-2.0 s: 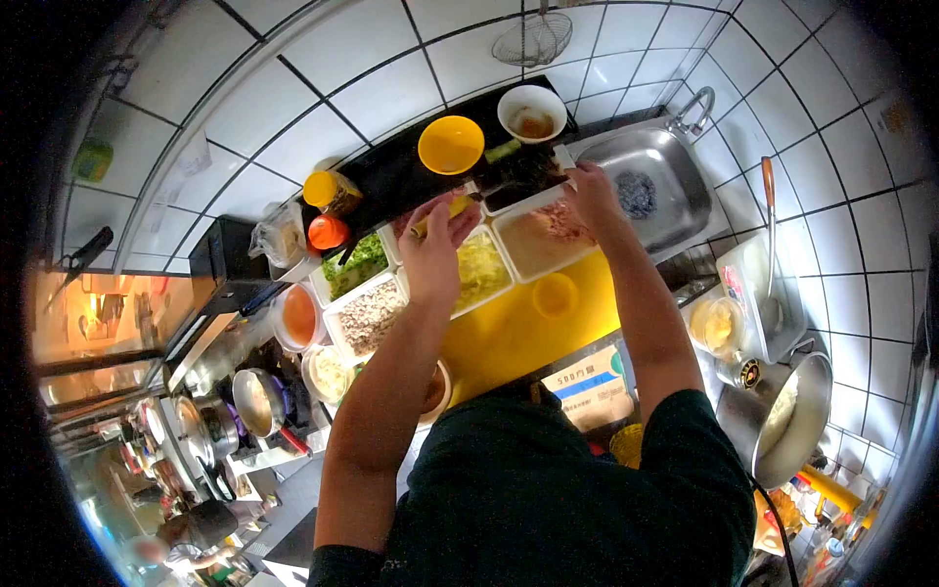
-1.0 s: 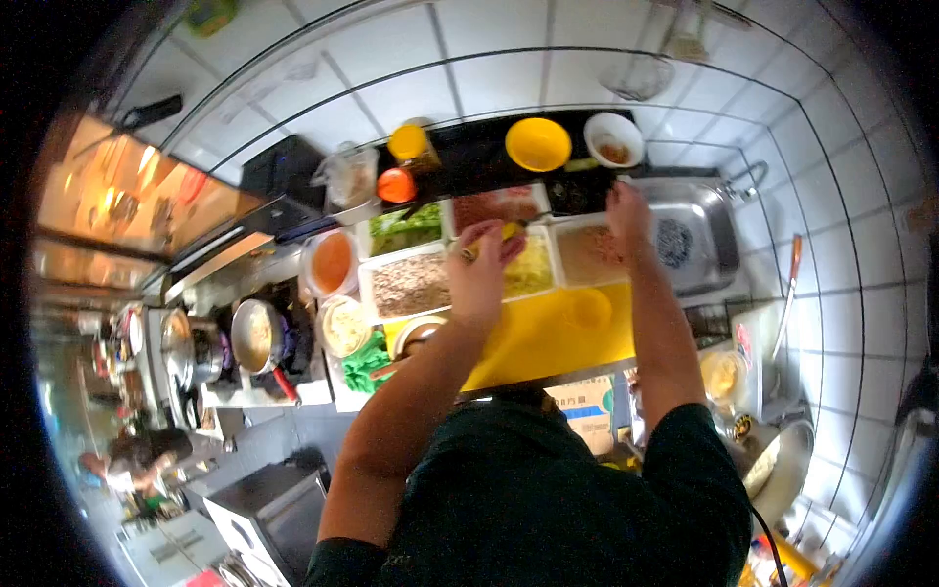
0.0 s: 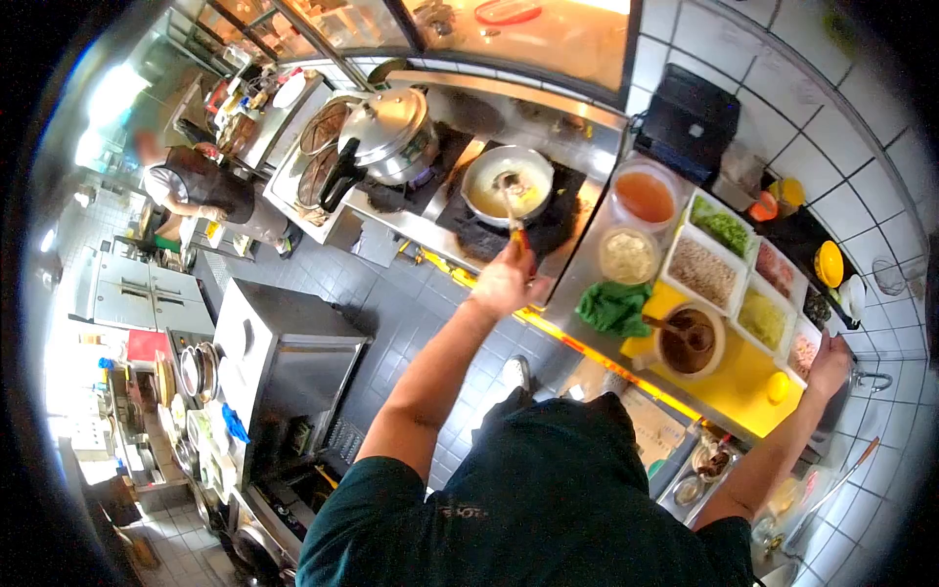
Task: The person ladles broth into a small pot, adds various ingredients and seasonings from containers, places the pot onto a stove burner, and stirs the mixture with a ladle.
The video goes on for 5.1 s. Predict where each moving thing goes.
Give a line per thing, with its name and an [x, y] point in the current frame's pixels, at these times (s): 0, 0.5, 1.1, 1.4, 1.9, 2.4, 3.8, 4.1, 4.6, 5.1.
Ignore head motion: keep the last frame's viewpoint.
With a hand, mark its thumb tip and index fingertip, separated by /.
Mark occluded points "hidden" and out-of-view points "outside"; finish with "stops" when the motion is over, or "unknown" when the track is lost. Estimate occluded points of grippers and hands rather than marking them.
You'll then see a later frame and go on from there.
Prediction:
left hand: [540, 275]/[530, 251] [388, 249]/[396, 252] [393, 239]/[393, 235] [395, 239]/[391, 234] [397, 239]/[389, 233] [397, 239]/[389, 233] [362, 211]/[354, 219] [347, 222]/[313, 220] [508, 268]/[521, 244] [518, 270]/[522, 253]
right hand: [829, 331]/[831, 346] [779, 494]/[790, 494] [748, 501]/[755, 506] [745, 497]/[750, 504] [743, 493]/[745, 502] [741, 488]/[741, 499] [782, 454]/[773, 466] [815, 408]/[822, 418] [802, 264]/[809, 256] [626, 219]/[636, 189]

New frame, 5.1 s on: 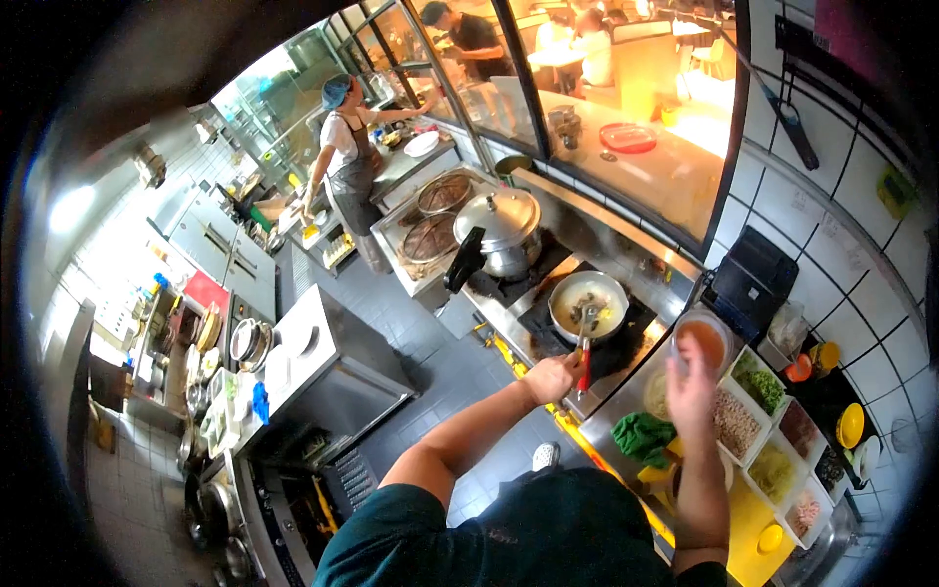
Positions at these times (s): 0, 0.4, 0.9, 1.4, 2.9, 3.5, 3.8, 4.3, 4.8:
metal ladle with yellow handle: [578, 346] [570, 339] [567, 339] [578, 333] [551, 361] [675, 365] [677, 354] [631, 322] [566, 321]
left hand: [574, 382]/[582, 369] [560, 367]/[566, 358] [553, 364]/[554, 360] [573, 352]/[571, 347] [538, 402]/[547, 389] [673, 384]/[679, 378] [677, 363]/[676, 359] [617, 317]/[621, 321] [550, 350]/[563, 343]
right hand: [670, 362]/[685, 339] [590, 388]/[605, 374] [588, 371]/[603, 355] [636, 420]/[650, 415] [594, 394]/[598, 391] [729, 433]/[724, 435] [733, 440]/[725, 444] [719, 434]/[718, 440] [622, 433]/[642, 421]

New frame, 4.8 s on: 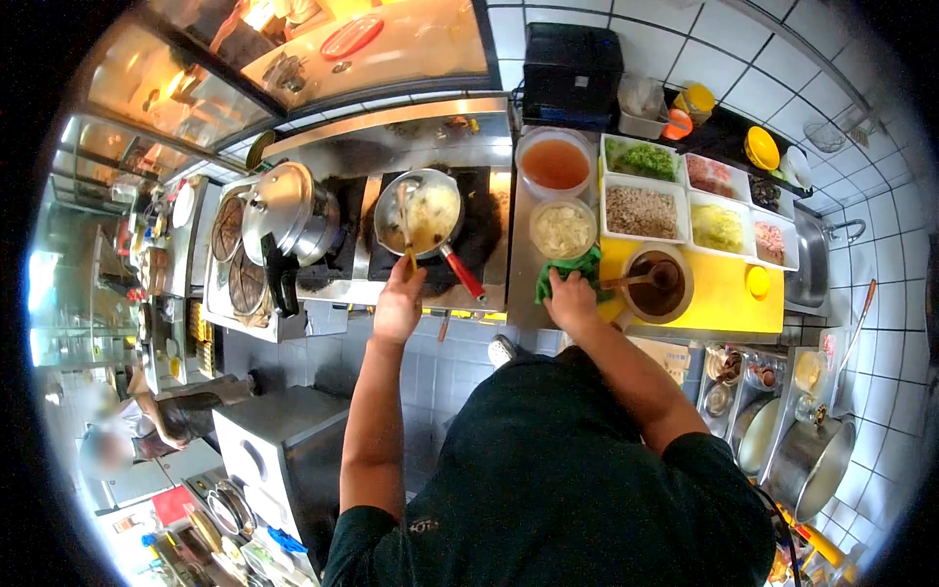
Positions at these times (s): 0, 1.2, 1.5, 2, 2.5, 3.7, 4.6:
metal ladle with yellow handle: [408, 247] [446, 249] [450, 252] [446, 255] [446, 255] [446, 255] hidden
green cloth: [568, 274] [739, 305] [777, 311] [777, 311] [777, 311] hidden hidden
left hand: [416, 288]/[421, 272] [480, 287]/[472, 270] [494, 299]/[479, 275] [490, 367]/[462, 346] [480, 456]/[472, 450] [397, 489]/[393, 487] [260, 465]/[265, 469]
right hand: [550, 300]/[558, 274] [712, 300]/[728, 288] [734, 279]/[748, 272] [707, 262]/[715, 256] [688, 269]/[692, 269] [358, 479]/[350, 467] [209, 391]/[208, 386]

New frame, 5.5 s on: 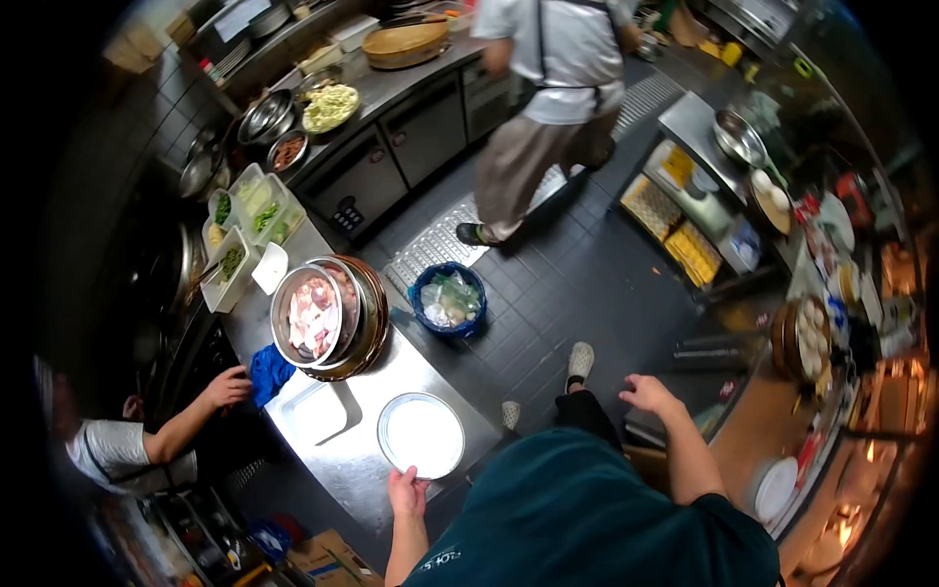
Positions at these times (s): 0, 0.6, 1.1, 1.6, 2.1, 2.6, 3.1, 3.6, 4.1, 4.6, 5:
round white plate: [421, 436] [511, 251] [416, 45] [397, 32] stops
left hand: [413, 466]/[409, 457] [509, 287]/[501, 279] [411, 59]/[409, 58] [408, 41]/[408, 49] [514, 158]/[511, 161] [535, 143]/[527, 143] [520, 127]/[510, 134] [528, 161]/[518, 167] [530, 146]/[519, 152] stops
right hand: [621, 394]/[626, 379] [669, 231]/[668, 223] [671, 223]/[677, 229] [668, 153]/[680, 154] [663, 103]/[669, 99] [657, 104]/[665, 104] stops

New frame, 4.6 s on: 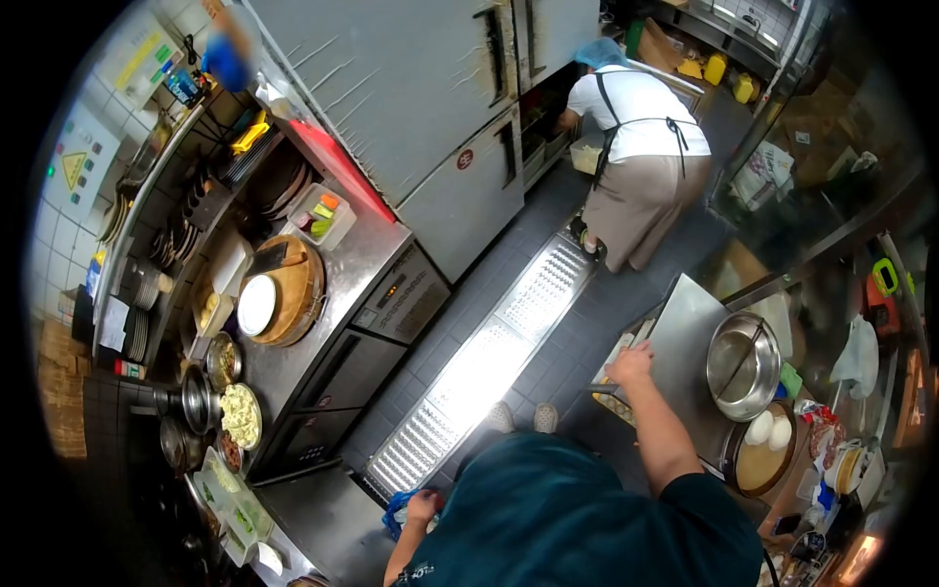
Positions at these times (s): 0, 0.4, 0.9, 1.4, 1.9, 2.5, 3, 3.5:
left hand: [437, 495]/[431, 493] [438, 490]/[432, 487] [437, 495]/[431, 492] [435, 495]/[431, 492] [433, 495]/[427, 491] [443, 493]/[438, 490] [512, 433]/[508, 418] [532, 356]/[529, 341]
right hand: [609, 366]/[630, 349] [608, 367]/[630, 349] [608, 367]/[630, 349] [607, 368]/[630, 350] [608, 369]/[630, 350] [615, 365]/[631, 354] [613, 365]/[631, 353] [623, 337]/[638, 331]

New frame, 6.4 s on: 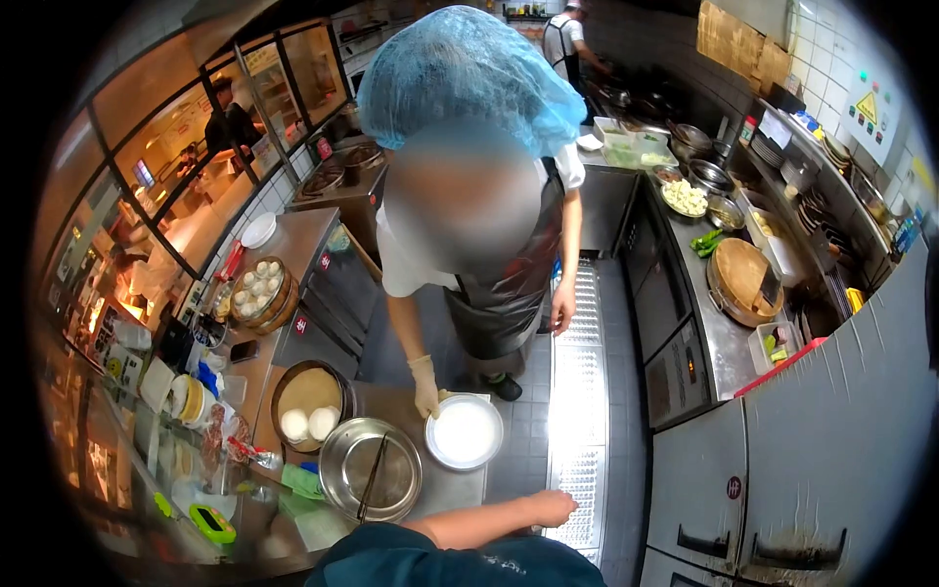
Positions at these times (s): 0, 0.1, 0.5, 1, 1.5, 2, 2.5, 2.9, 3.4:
round plastic tub of yellowish food: hidden hidden hidden hidden hidden hidden [706, 567] [630, 406] [497, 321]

